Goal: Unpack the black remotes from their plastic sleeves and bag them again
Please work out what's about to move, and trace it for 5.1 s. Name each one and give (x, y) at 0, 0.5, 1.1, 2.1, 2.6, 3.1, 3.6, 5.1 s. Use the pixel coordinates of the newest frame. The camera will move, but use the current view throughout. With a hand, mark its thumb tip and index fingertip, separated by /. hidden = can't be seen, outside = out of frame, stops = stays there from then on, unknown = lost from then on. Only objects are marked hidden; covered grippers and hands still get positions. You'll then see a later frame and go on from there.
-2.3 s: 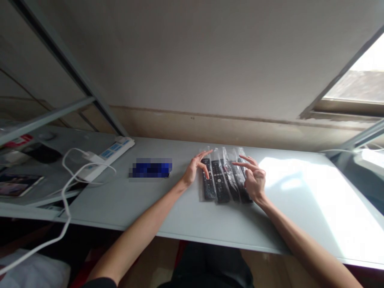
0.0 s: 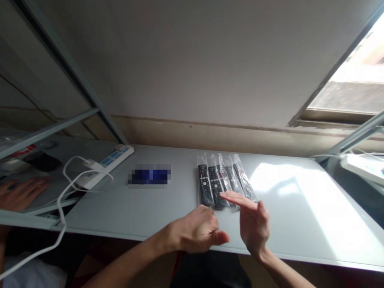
black remote control: (205, 185) (205, 185) (205, 185) (205, 185) (205, 185) (205, 185) (205, 185) (222, 178)
clear plastic sleeve: (204, 181) (204, 181) (204, 181) (204, 181) (204, 181) (204, 181) (204, 181) (219, 173)
left hand: (231, 242)/(203, 237) (251, 261)/(236, 242) (199, 176)/(207, 178) (200, 171)/(201, 179) (199, 167)/(199, 177) (204, 172)/(202, 180) (209, 177)/(212, 174) (199, 182)/(199, 186)

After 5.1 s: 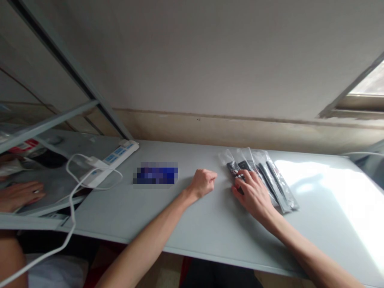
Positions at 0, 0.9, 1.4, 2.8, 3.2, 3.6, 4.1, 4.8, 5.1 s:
black remote control: (238, 179) (229, 177) (235, 163) (213, 172) (207, 182) (204, 187) (205, 189) (205, 191) (205, 194)
clear plastic sleeve: (234, 173) (221, 170) (227, 163) (233, 159) (219, 170) (228, 171) (226, 158) (231, 164) (224, 167)
left hand: (209, 181)/(210, 186) (218, 163)/(219, 173) (215, 164)/(215, 157) (221, 171)/(213, 159) (214, 166)/(211, 161) (209, 171)/(207, 161) (210, 173)/(204, 156) (211, 175)/(209, 150) (214, 177)/(216, 163)
right hand: (235, 185)/(235, 187) (234, 184)/(234, 169) (259, 157)/(253, 169) (251, 164)/(251, 152) (246, 169)/(243, 155) (257, 163)/(258, 152) (253, 163)/(259, 155) (258, 163)/(265, 148) (249, 167)/(250, 151)

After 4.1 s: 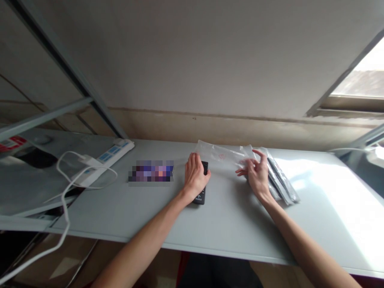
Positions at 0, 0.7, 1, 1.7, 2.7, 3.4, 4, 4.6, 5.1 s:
clear plastic sleeve: (221, 154) (226, 160) (219, 163) (214, 162) stops
left hand: (206, 170)/(200, 153) (207, 172)/(205, 148) (210, 174)/(212, 160) (208, 173)/(209, 162) (208, 174)/(209, 160) (207, 174)/(208, 161) (214, 170)/(211, 157) (213, 176)/(212, 162) (207, 173)/(206, 161)
right hand: (247, 158)/(252, 151) (251, 159)/(258, 145) (243, 162)/(244, 147) (226, 174)/(222, 161) (222, 176)/(219, 165) (224, 176)/(221, 164) (224, 174)/(222, 162) (223, 176)/(221, 165) (225, 173)/(225, 162)

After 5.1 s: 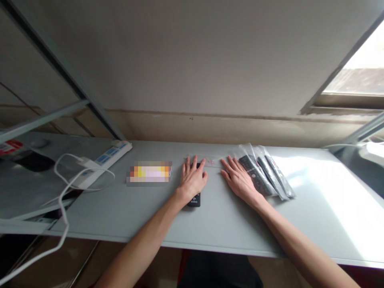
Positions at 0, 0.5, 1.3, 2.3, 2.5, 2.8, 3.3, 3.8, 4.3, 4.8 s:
black remote control: (253, 176) (253, 176) (254, 176) (223, 160) (228, 151) (225, 149) (212, 161) (211, 174) (208, 181) (206, 185)
clear plastic sleeve: (251, 171) (251, 171) (252, 170) (215, 159) (222, 152) (221, 151) (277, 112) (222, 153) (227, 151) (227, 151)
left hand: (204, 173)/(204, 160) (202, 172)/(201, 158) (204, 172)/(203, 160) (207, 156)/(210, 152) (205, 156)/(207, 152) (208, 159)/(212, 155) (216, 168)/(213, 162) (221, 166)/(218, 167) (214, 173)/(206, 169) (209, 174)/(216, 162)
right hand: (222, 172)/(222, 161) (223, 171)/(221, 159) (250, 172)/(250, 160) (241, 156)/(238, 168) (249, 136)/(241, 146) (244, 113)/(235, 124) (311, 116)/(303, 116) (248, 153)/(250, 146) (252, 155)/(260, 146) (252, 154)/(261, 144)

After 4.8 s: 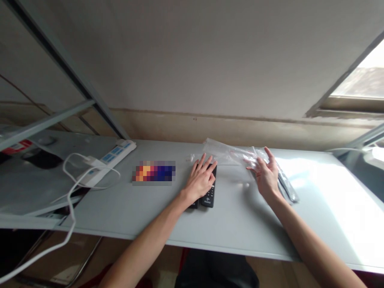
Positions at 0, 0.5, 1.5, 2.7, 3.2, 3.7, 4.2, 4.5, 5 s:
clear plastic sleeve: (231, 154) (228, 156) (218, 159) stops
black remote in plastic sleeve: (268, 180) (268, 180) (268, 180) (268, 180) (268, 180) (262, 180) (262, 177) (250, 162) (216, 163)
left hand: (212, 175)/(219, 163) (215, 172)/(217, 166) (205, 165)/(208, 158) (207, 168)/(207, 160) (207, 168)/(207, 161) (211, 169)/(211, 160) (211, 171)/(212, 163) (214, 169)/(214, 159) (211, 160)/(214, 155)
right hand: (257, 157)/(265, 148) (255, 157)/(263, 146) (238, 153)/(247, 144) (225, 168)/(223, 157) (235, 169)/(234, 154) (260, 182)/(261, 170) (263, 182)/(262, 182) (253, 172)/(249, 163) (231, 166)/(229, 154)

